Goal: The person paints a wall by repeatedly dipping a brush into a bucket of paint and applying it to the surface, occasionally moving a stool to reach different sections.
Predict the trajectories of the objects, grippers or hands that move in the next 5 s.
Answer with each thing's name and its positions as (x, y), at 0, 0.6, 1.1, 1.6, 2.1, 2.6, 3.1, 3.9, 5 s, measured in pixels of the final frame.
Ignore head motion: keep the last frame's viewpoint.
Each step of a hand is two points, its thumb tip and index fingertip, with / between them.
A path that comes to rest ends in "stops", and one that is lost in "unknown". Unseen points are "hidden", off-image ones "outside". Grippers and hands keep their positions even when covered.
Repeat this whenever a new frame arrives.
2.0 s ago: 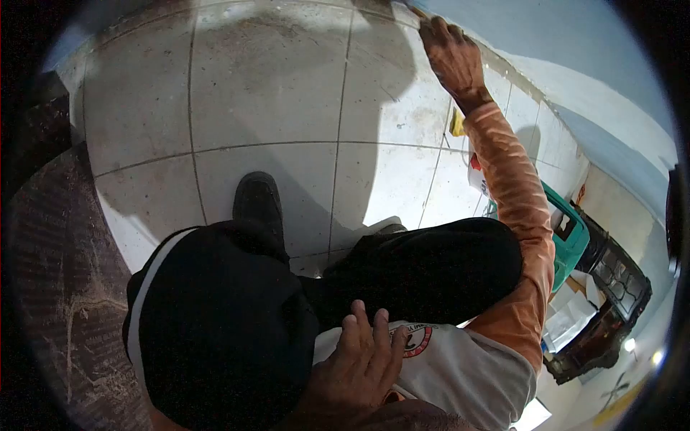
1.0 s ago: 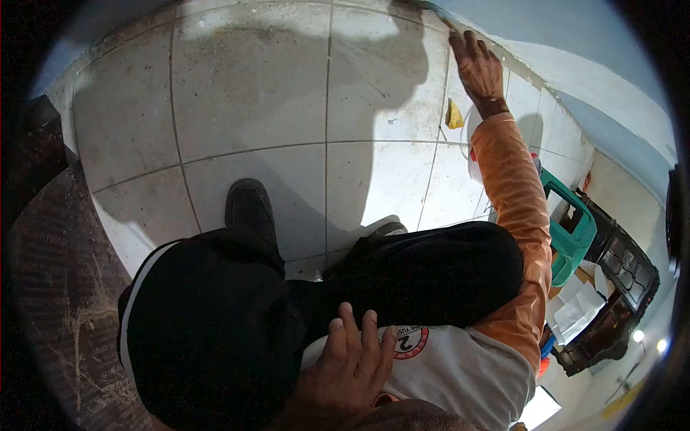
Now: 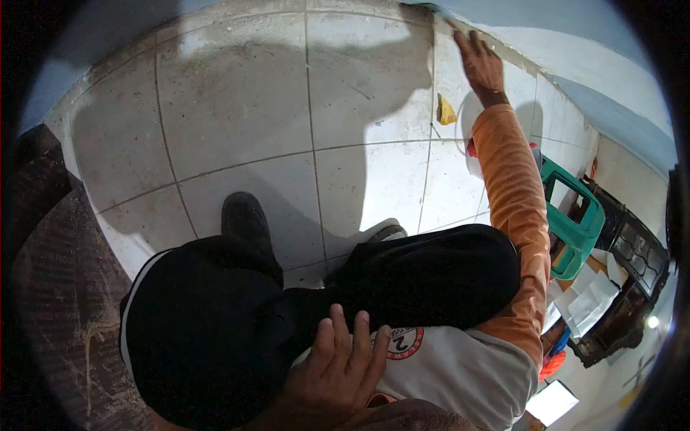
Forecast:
paintbrush with wooden handle: (446, 19) (476, 31) (440, 21) (415, 6) outside outside (477, 39) (487, 40) (494, 55)
right hand: (469, 50)/(459, 34) (486, 54)/(479, 37) (463, 52)/(456, 35) (424, 36)/(413, 17) (368, 22)/(356, 11) (380, 15)/outside (478, 67)/(482, 57) (479, 51)/(479, 46) (489, 63)/(483, 59)

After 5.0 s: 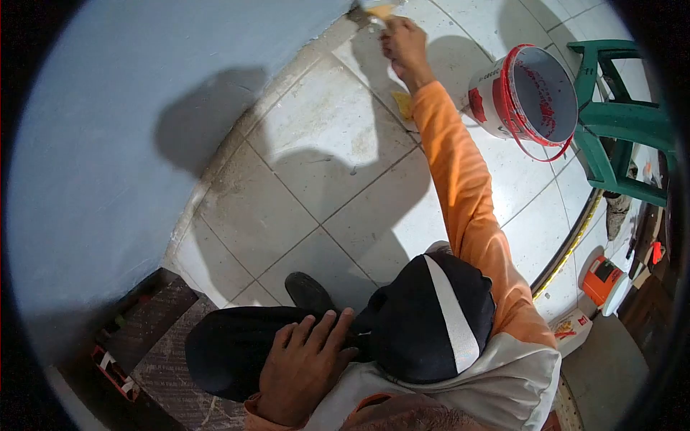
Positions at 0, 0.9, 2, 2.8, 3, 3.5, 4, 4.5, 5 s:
paintbrush with wooden handle: (378, 11) (350, 32) outside (438, 154) (611, 168) hidden hidden hidden (666, 174)
red and white paint bucket: (525, 97) (525, 97) (525, 97) (525, 97) (525, 97) (525, 97) (543, 99) (567, 90) (614, 92)
green plastic stool: (623, 121) (623, 121) (623, 121) (623, 121) (623, 121) (645, 158) (642, 113) hidden hidden
left hand: (353, 354)/(348, 314) (350, 352)/(343, 310) (348, 371)/(342, 331) (347, 404)/(346, 379) (346, 423)/(350, 396) (372, 208)/(389, 164) (499, 144)/(481, 100) (522, 123)/(514, 72) (590, 117)/(578, 75)
right hand: (384, 23)/(380, 26) (369, 35)/(364, 38) outside (471, 189)/(469, 166) (610, 202)/(621, 185) unknown

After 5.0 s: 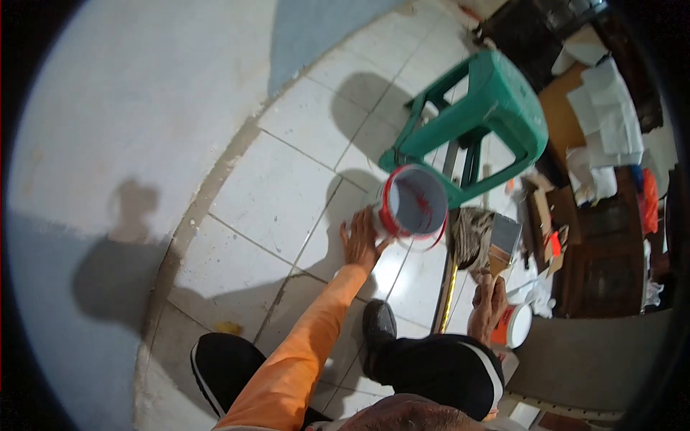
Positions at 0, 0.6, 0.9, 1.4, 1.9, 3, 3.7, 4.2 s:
paintbrush with wooden handle: (498, 256) (474, 199) (453, 200) (424, 188) (439, 204) (446, 218) (24, 211) hidden
left hand: (394, 242)/(368, 208) (219, 231)/(197, 210) outside outside (304, 370)/(295, 334) (306, 391)/(308, 358) (285, 391)/(281, 376) (289, 380)/(290, 361)
right hand: (490, 277)/(480, 278) (491, 218)/(491, 205) (471, 208)/(464, 197) (437, 191)/(437, 193) (453, 215)/(445, 204) (448, 239)/(442, 230) (66, 238)/(45, 218) unknown

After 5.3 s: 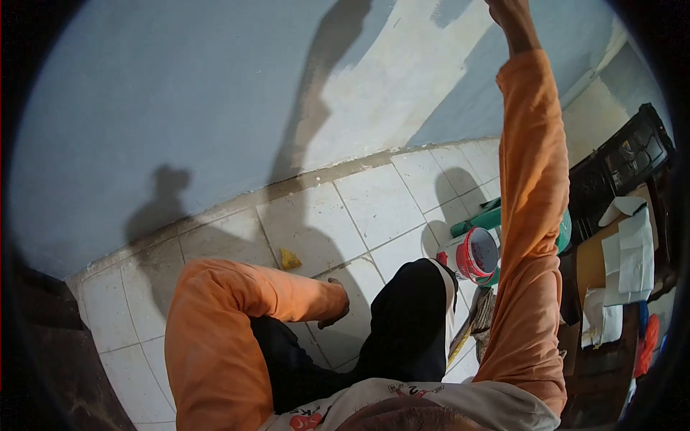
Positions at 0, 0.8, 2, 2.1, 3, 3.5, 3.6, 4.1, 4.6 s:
paintbrush with wooden handle: hidden (389, 51) (461, 23) (416, 45) (384, 64) (337, 67) (337, 44) (298, 89) outside
left hand: (316, 328)/(323, 316) (317, 326)/(323, 315) (318, 325)/(322, 313) (317, 326)/(321, 314) (315, 330)/(320, 318) (323, 326)/(330, 314) (322, 327)/(330, 316) (326, 329)/(337, 318) (331, 330)/(338, 318)
right hand: outside (409, 56)/(410, 50) (459, 15)/(463, 14) (426, 54)/(430, 51) (398, 68)/(396, 65) (360, 61)/(363, 52) (358, 42)/(361, 40) (320, 78)/(322, 61) (509, 24)/(509, 21)

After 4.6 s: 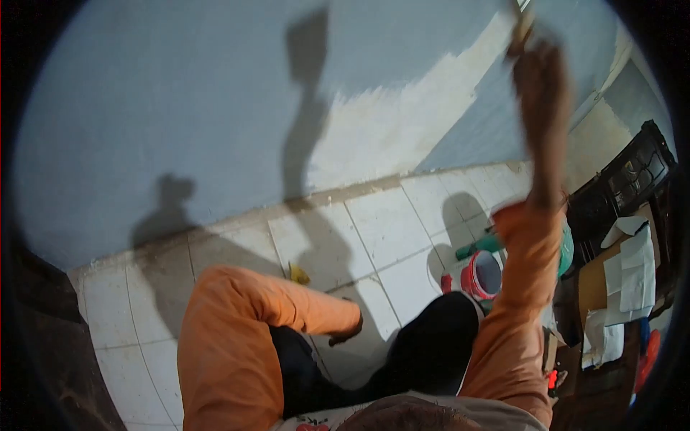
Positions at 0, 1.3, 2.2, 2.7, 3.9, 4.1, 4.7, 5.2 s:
paintbrush with wooden handle: (522, 28) (482, 270) (498, 292) (391, 227) (322, 178) (342, 107) (328, 167) (373, 104)
left hand: (337, 346)/(344, 334) (347, 329)/(352, 318) (365, 328)/(372, 319) (378, 316)/(385, 276) (307, 326)/(281, 277) (307, 324)/(279, 276) (309, 322)/(278, 274) (314, 321)/(283, 272)
right hand: (520, 59)/(519, 55) (490, 274)/(487, 272) (499, 302)/(497, 302) (395, 242)/(401, 227) (327, 189)/(326, 176) (349, 127)/(350, 117) (335, 178)/(331, 169) (369, 97)/(373, 84)

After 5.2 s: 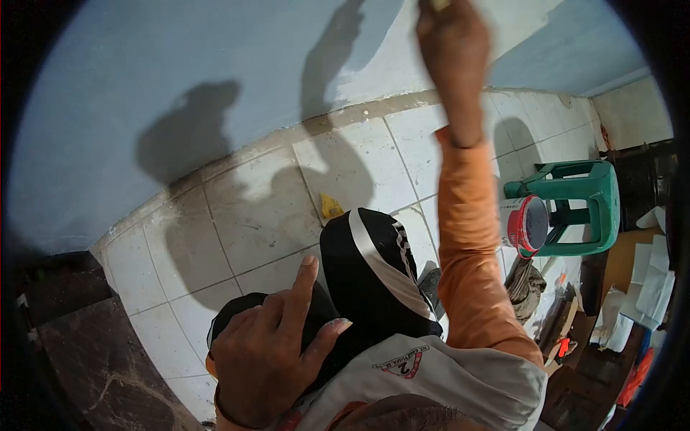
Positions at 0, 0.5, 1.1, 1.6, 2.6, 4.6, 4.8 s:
paintbrush with wooden handle: (439, 4) (347, 126) (357, 83) (351, 68) (427, 17) hidden (398, 147)
left hand: (348, 327)/(306, 263) (335, 331)/(294, 270) (334, 327)/(294, 267) (333, 333)/(292, 272) (334, 349)/(299, 286) (373, 331)/(346, 270) (381, 334)/(350, 272)
right hand: outside (351, 142)/(353, 130) (357, 111)/(361, 92) (357, 90)/(358, 77) (428, 50)/(439, 33) unknown

